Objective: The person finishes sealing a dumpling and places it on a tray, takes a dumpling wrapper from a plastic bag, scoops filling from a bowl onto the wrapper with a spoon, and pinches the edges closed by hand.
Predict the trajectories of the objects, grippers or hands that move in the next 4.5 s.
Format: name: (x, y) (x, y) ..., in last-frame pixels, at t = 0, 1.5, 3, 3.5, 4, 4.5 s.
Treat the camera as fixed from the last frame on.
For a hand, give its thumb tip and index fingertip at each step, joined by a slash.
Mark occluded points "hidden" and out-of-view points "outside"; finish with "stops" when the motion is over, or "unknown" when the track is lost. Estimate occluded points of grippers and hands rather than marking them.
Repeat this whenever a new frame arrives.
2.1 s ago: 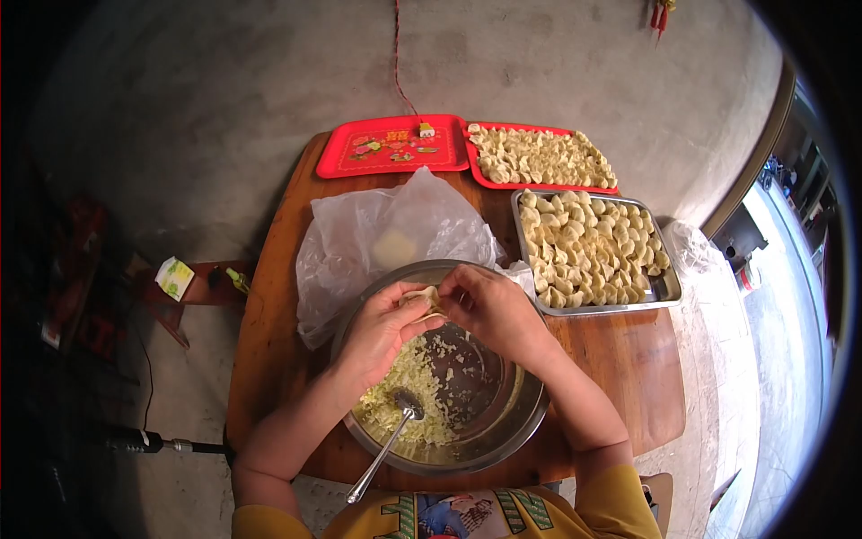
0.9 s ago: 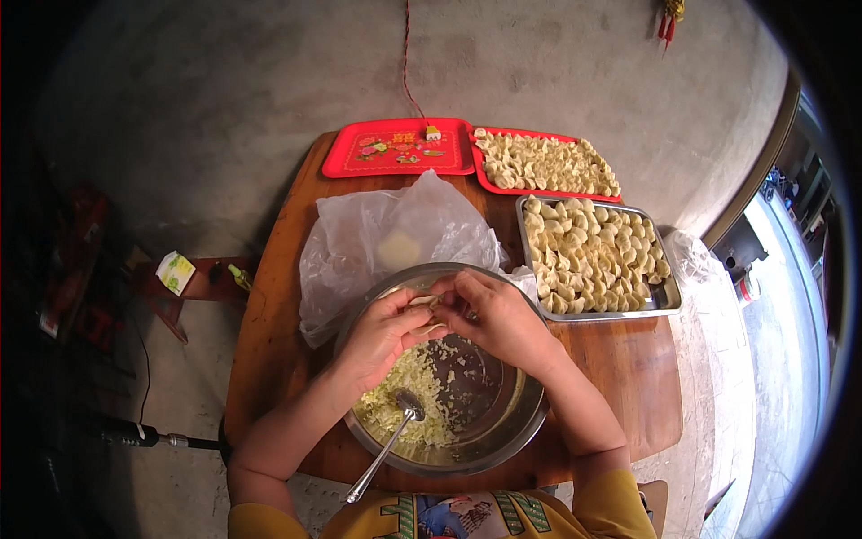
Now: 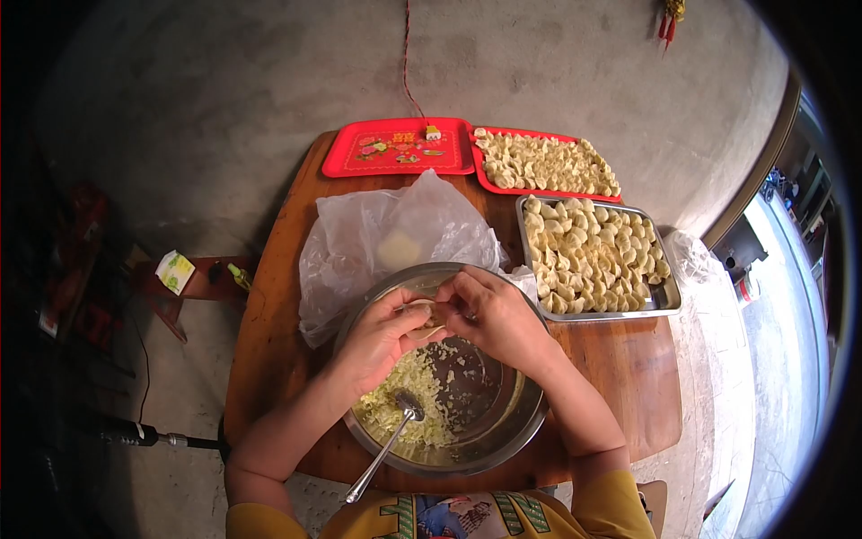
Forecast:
right hand: (449, 312)/(452, 300) (440, 316)/(446, 301) (444, 316)/(449, 304) (436, 325)/(439, 313) (437, 318)/(439, 303) (441, 321)/(445, 306)

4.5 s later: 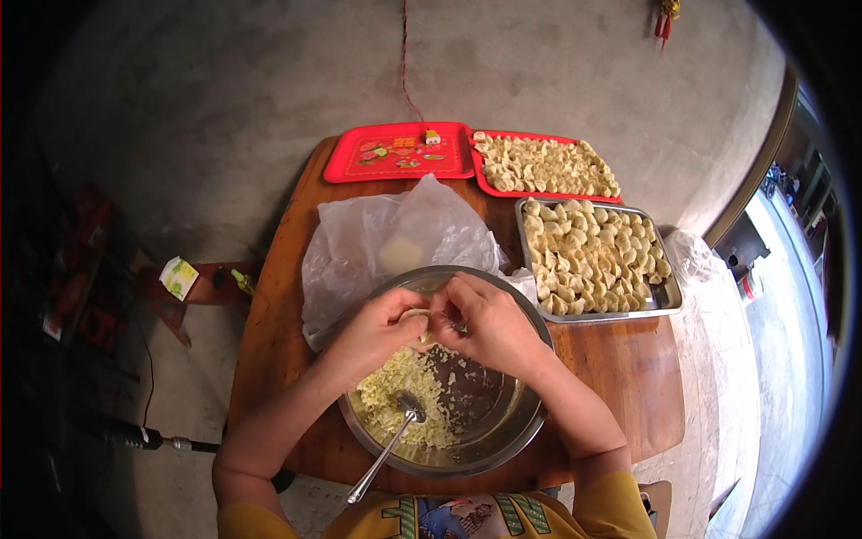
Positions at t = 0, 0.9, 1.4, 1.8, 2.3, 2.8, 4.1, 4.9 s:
left hand: (428, 317)/(434, 311) (418, 300)/(430, 303) (421, 312)/(431, 316) (424, 313)/(434, 318) (421, 306)/(428, 302) (422, 304)/(429, 306) (422, 299)/(440, 295) (421, 307)/(433, 309)
right hand: (441, 323)/(445, 308) (438, 319)/(439, 306) (438, 316)/(441, 301) (439, 316)/(441, 300) (445, 311)/(450, 296) (438, 318)/(441, 307) (445, 305)/(451, 294) (439, 316)/(442, 305)

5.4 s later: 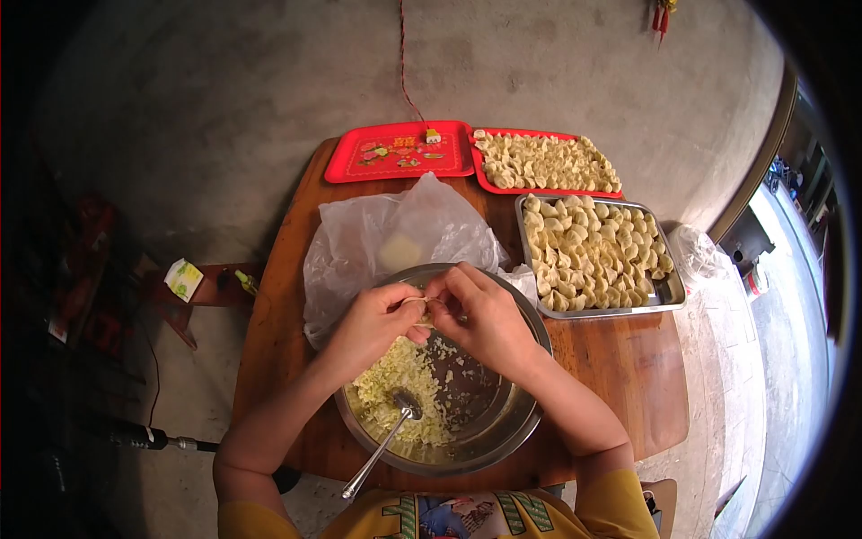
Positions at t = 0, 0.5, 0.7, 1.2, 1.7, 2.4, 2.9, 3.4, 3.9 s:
left hand: (420, 305)/(431, 309) (422, 293)/(431, 295) (420, 293)/(429, 294) (420, 302)/(430, 308) (420, 307)/(425, 312) (421, 296)/(430, 288) (425, 295)/(430, 281) (415, 298)/(423, 299) (421, 301)/(428, 302)

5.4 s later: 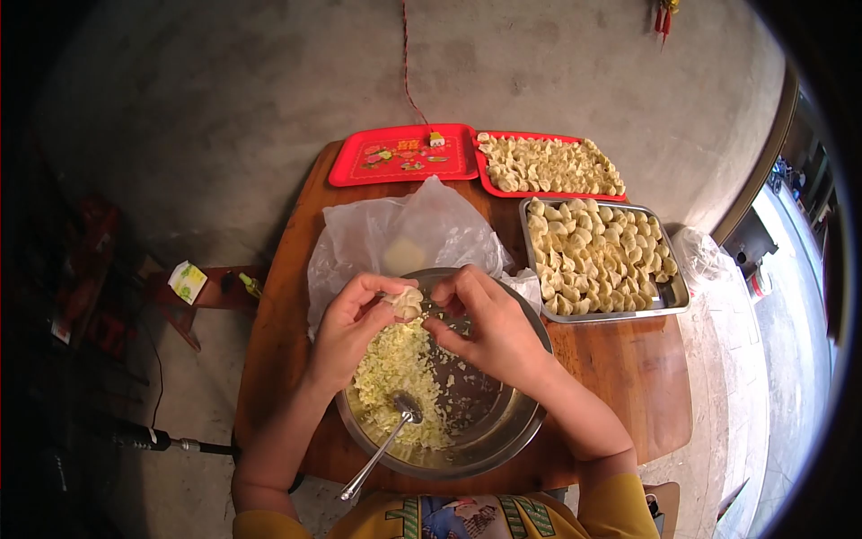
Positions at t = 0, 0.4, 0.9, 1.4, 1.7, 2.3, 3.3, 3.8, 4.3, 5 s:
pale dumpling: (407, 305) (410, 305) (418, 314) (429, 307) (423, 306) (425, 312) (434, 301) (429, 299) (435, 302) (443, 305)
left hand: (394, 305)/(401, 289) (401, 311)/(403, 288) (416, 316)/(421, 297) (418, 301)/(423, 294) (419, 298)/(422, 291) (418, 306)/(422, 305) (429, 320)/(421, 291) (425, 316)/(417, 289) (426, 317)/(419, 293) (435, 324)/(430, 297)
right hand: (435, 327)/(446, 299) (430, 324)/(442, 304) (435, 319)/(441, 302) (442, 308)/(450, 294) (441, 315)/(444, 303) (436, 314)/(442, 297) (442, 299)/(447, 293) (443, 295)/(441, 288) (446, 303)/(447, 290) (445, 309)/(451, 292)

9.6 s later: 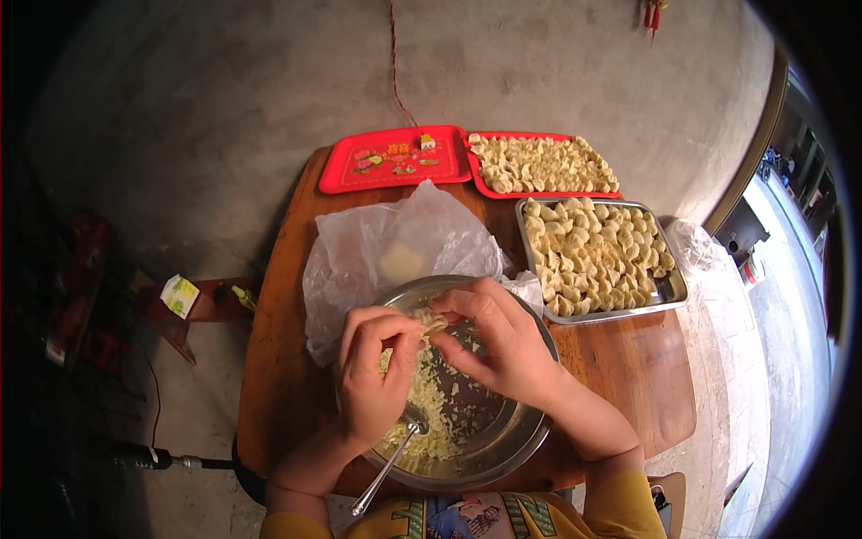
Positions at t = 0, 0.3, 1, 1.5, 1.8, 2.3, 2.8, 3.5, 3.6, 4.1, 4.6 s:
pale dumpling: (428, 322) (426, 315) (424, 318) (425, 318) (428, 314) stops
left hand: (411, 332)/(409, 321) (407, 325)/(407, 312) (418, 333)/(414, 325) (415, 333)/(412, 323) (411, 329)/(408, 320) (400, 309)/(409, 298) (409, 319)/(404, 289) (411, 321)/(405, 307) (412, 321)/(405, 308) (414, 329)/(407, 317) (415, 330)/(411, 320)
right hand: (441, 338)/(442, 311) (444, 332)/(447, 304) (444, 337)/(437, 321) (442, 334)/(444, 315) (443, 334)/(443, 307) (450, 315)/(441, 295) (447, 318)/(438, 296) (443, 315)/(440, 298) (441, 324)/(443, 303) (438, 334)/(446, 301) (446, 326)/(446, 305)

